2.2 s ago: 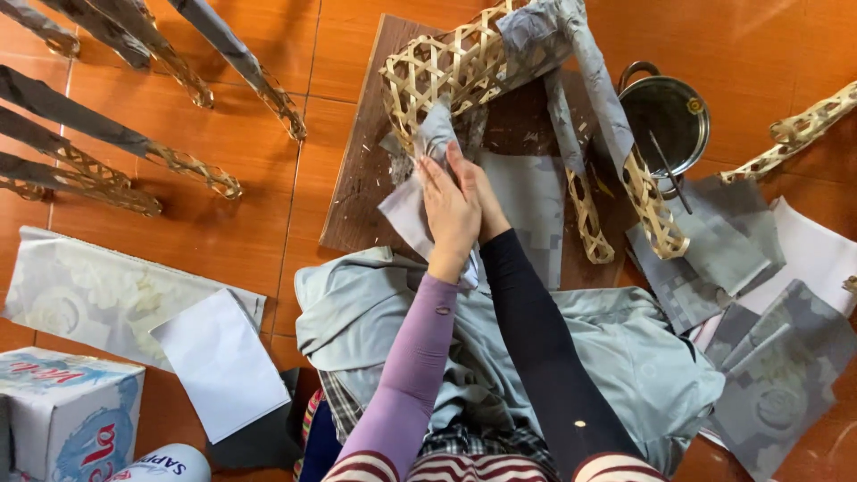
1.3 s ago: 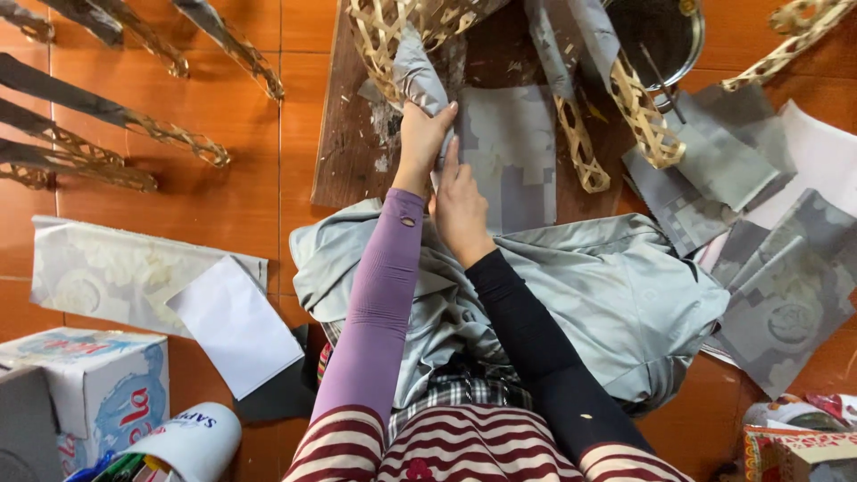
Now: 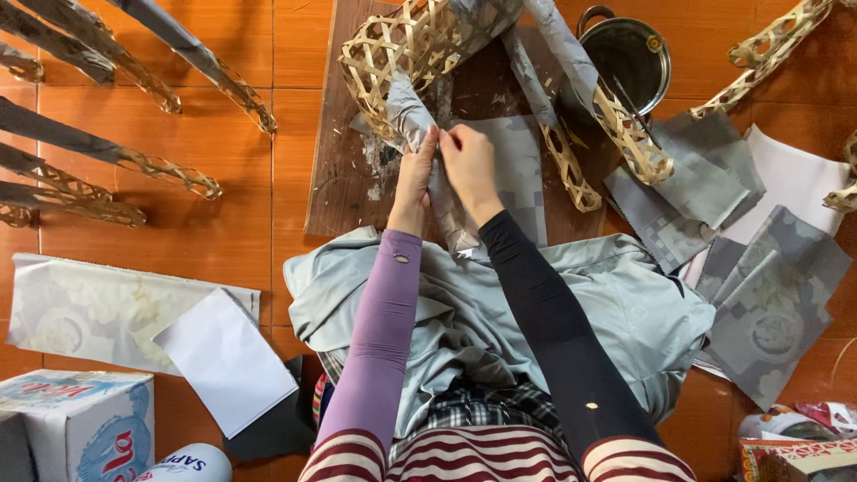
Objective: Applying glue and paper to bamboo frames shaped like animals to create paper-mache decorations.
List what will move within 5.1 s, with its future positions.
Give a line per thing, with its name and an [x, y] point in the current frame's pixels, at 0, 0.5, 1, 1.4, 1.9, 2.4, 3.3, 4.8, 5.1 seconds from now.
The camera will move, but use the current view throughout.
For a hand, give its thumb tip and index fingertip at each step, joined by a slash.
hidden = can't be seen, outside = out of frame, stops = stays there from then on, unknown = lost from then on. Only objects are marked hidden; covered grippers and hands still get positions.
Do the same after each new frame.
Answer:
woven bamboo animal frame: [428, 40] [434, 34] [418, 26] [391, 37] outside stops
long grey floral paper sheet: [127, 312] [127, 312] [127, 312] [127, 312] [127, 312] [127, 312] [152, 320] [475, 191] [477, 188]
crumpled grey paper wrap: [428, 154] [433, 157] [435, 148] [424, 140] [328, 26] stops
thin glue brush: [635, 112] [635, 112] [635, 112] [635, 112] [635, 112] [635, 112] [635, 112] [635, 112] [652, 108]
left hand: [432, 128]/[436, 133] [430, 195]/[471, 187] [449, 204]/[456, 197] [428, 221]/[437, 209] [245, 333]/[231, 331] [266, 389]/[233, 390] [228, 323]/[229, 323] [397, 211]/[389, 207] [398, 215]/[368, 206]
right hand: [443, 133]/[445, 141] [446, 125]/[463, 113] [501, 116]/[496, 104] [656, 139]/[699, 124] [484, 250]/[486, 248] [504, 270]/[499, 272] [512, 265]/[507, 266] [640, 172]/[659, 145] [675, 146]/[677, 127]

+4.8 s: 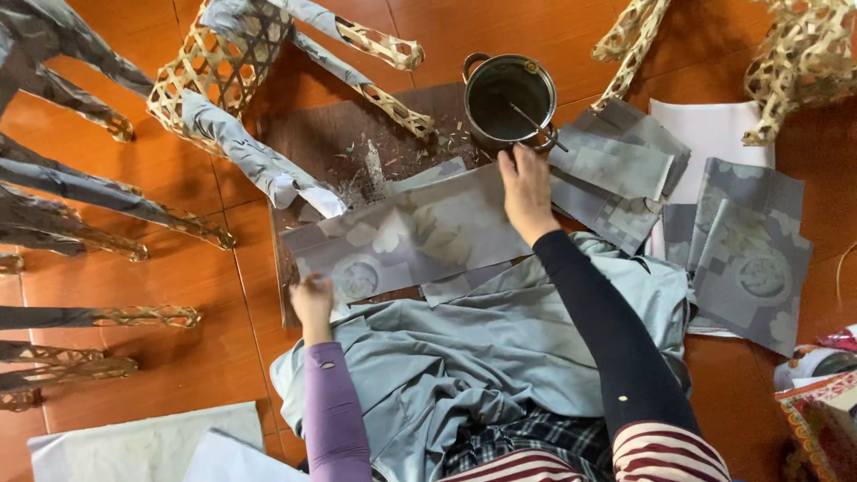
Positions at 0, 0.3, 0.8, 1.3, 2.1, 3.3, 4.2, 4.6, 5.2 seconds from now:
thin glue brush: [537, 126] [516, 116] [489, 160] [485, 287] [449, 221] [533, 191] [496, 168] [425, 271] [328, 308]
left hand: [334, 276]/[328, 274] [336, 279]/[308, 280] [328, 287]/[325, 274] [318, 289]/[310, 273] [314, 291]/[308, 277] [315, 292]/[310, 279] [315, 294]/[305, 287] [316, 300]/[309, 292] [302, 292]/[310, 290]
right hand: [507, 172]/[507, 146] [526, 142]/[521, 127] [493, 179]/[483, 179] [515, 318]/[501, 294] [469, 259]/[456, 242] [535, 236]/[530, 215] [498, 196]/[488, 193] [450, 300]/[439, 284] [360, 329]/[340, 316]

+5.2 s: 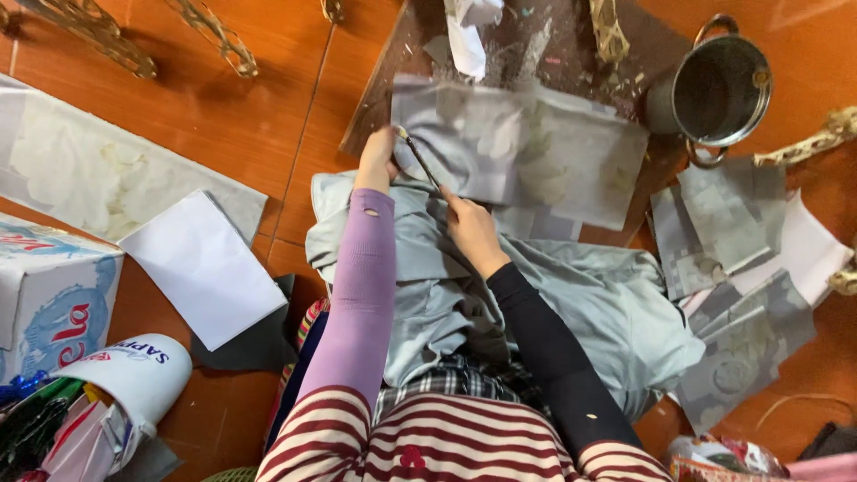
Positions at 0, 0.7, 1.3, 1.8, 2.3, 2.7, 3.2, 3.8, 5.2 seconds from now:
woven bamboo animal frame: [466, 13] [466, 13] [466, 13] [466, 13] [466, 13] [466, 13] outside outside [587, 137]
long grey floral paper sheet: [516, 151] [524, 145] [528, 152] [537, 147] [542, 140] [537, 162] [482, 154] [491, 118] [491, 118]
crumpled grey paper wrap: [471, 16] [471, 16] [471, 16] [471, 16] [471, 16] [471, 16] outside [551, 73] hidden
thin glue brush: [423, 163] [477, 163] [590, 178] [617, 258] [651, 251] [744, 120] [720, 156] stops
left hand: [397, 125]/[404, 129] [408, 128]/[408, 133] [410, 133]/[409, 138] [416, 127]/[416, 131] [415, 123]/[422, 110] [417, 115]/[410, 90] [438, 103]/[436, 90] [565, 143]/[542, 121] [497, 163]/[503, 153]
right hand: [452, 210]/[441, 184] [504, 213]/[496, 183] [596, 217]/[602, 200] [633, 315]/[638, 289] [665, 308]/[673, 285] [730, 135]/[740, 121] [461, 3]/outside [574, 175]/[605, 58] [556, 211]/[564, 196]

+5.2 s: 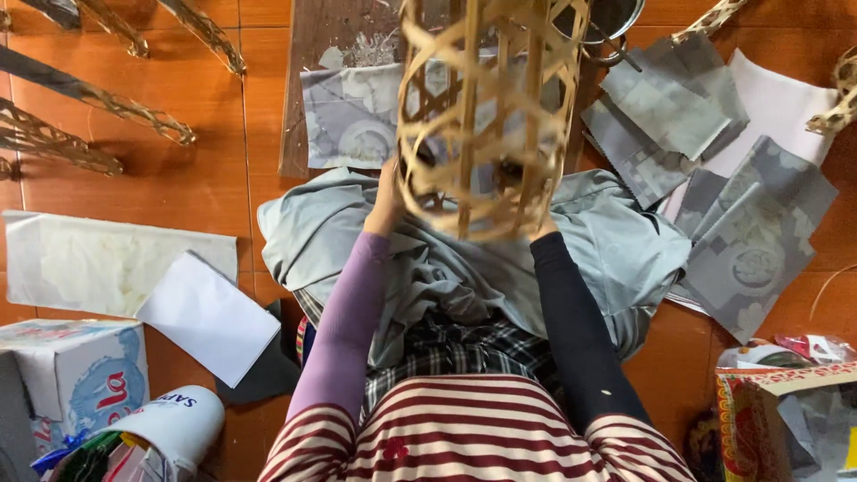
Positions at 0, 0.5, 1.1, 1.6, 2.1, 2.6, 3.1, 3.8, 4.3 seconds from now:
woven bamboo animal frame: [489, 107] [530, 105] [518, 102] [519, 118] [543, 117] [596, 63] [542, 71] [525, 133] [521, 116]
long grey floral paper sheet: [368, 118] [368, 118] [368, 118] [368, 118] [368, 118] [416, 136] [392, 152] [620, 248] [621, 192]
left hand: [418, 164]/[421, 152] [436, 179]/[424, 147] [427, 192]/[423, 163] [439, 178]/[419, 137] [351, 151]/[336, 135] [340, 149]/[329, 151] [346, 158]/[337, 160] [306, 279]/[304, 253] [381, 186]/[407, 183]
right hand: [503, 185]/[506, 168] [512, 181]/[516, 159] [609, 185]/[608, 159] [612, 226]/[603, 203] [633, 209]/[617, 185] [561, 132]/[546, 107] [575, 159]/[552, 131] [653, 271]/[665, 234] [695, 253]/[674, 231]

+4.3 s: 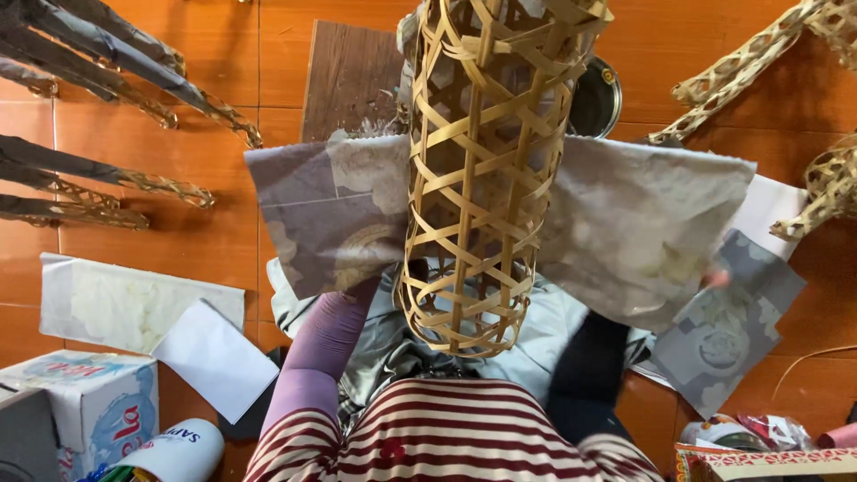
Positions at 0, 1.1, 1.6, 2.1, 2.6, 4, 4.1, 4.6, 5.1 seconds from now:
woven bamboo animal frame: [485, 167] [481, 171] [465, 168] [455, 181] [456, 191] [434, 163] [431, 166] [375, 141] [245, 130]
long grey floral paper sheet: [562, 225] [568, 283] [532, 350] [489, 395] [405, 379] [402, 376] [396, 390] [370, 373] outside
left hand: [369, 209]/[391, 211] [386, 213]/[391, 185] [385, 251]/[389, 224] [435, 293]/[425, 247] [452, 297]/[421, 236] [409, 203]/[358, 126] [409, 211]/[347, 132] [342, 179]/[281, 132] [263, 214]/[261, 167]
right hand: [651, 293]/[631, 273] [655, 183]/[628, 163] [597, 213]/[573, 190] [516, 244]/[492, 207] [463, 336]/[451, 247] [461, 353]/[494, 329] [463, 342]/[491, 324] [480, 288]/[474, 297] [418, 293]/[443, 294]

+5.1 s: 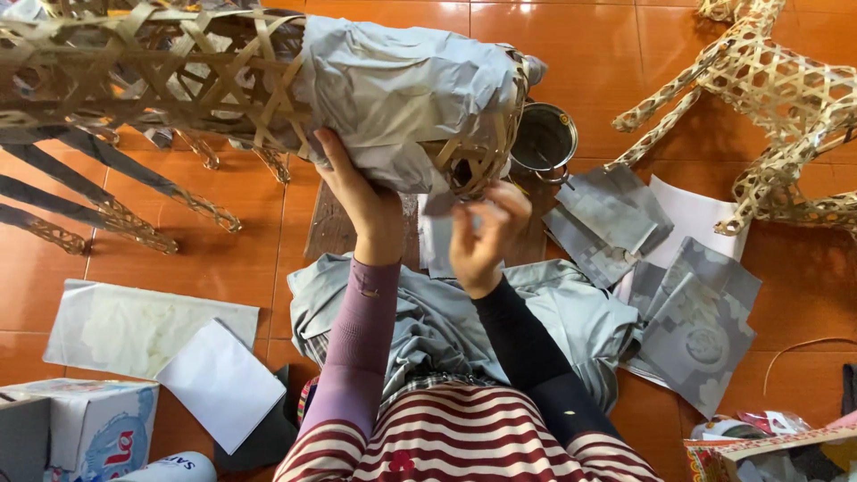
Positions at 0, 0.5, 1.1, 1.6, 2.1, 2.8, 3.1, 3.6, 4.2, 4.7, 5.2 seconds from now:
woven bamboo animal frame: [301, 87] [312, 102] [320, 112] [314, 110] [358, 117] [456, 134] [454, 139] [421, 139] [400, 140] [408, 119] [423, 98]
long grey floral paper sheet: [402, 100] [407, 117] [411, 124] [406, 121] [446, 133] [540, 135] [540, 144] [519, 145] [493, 145] [495, 132] [505, 114]
crumpled grey paper wrap: hidden hidden hidden hidden hidden [514, 196] [509, 200] [522, 221] hidden hidden [500, 174]
left hand: [321, 136]/[314, 113] [325, 148]/[322, 125] [331, 154]/[331, 131] [330, 157]/[318, 135] [363, 161]/[323, 139] [365, 214]/[355, 193] [371, 208]/[357, 184] [370, 221]/[363, 213] [370, 212]/[364, 208] [373, 203]/[363, 197] [362, 211]/[354, 200]
right hand: [447, 206]/[468, 205] [452, 208]/[476, 209] [484, 192]/[501, 194] [491, 179]/[494, 187] [447, 222]/[457, 200] [474, 221]/[474, 209] [473, 222]/[476, 201] [483, 214]/[483, 203] [495, 151]/[500, 131] [500, 160]/[504, 149] [557, 148]/[559, 142]

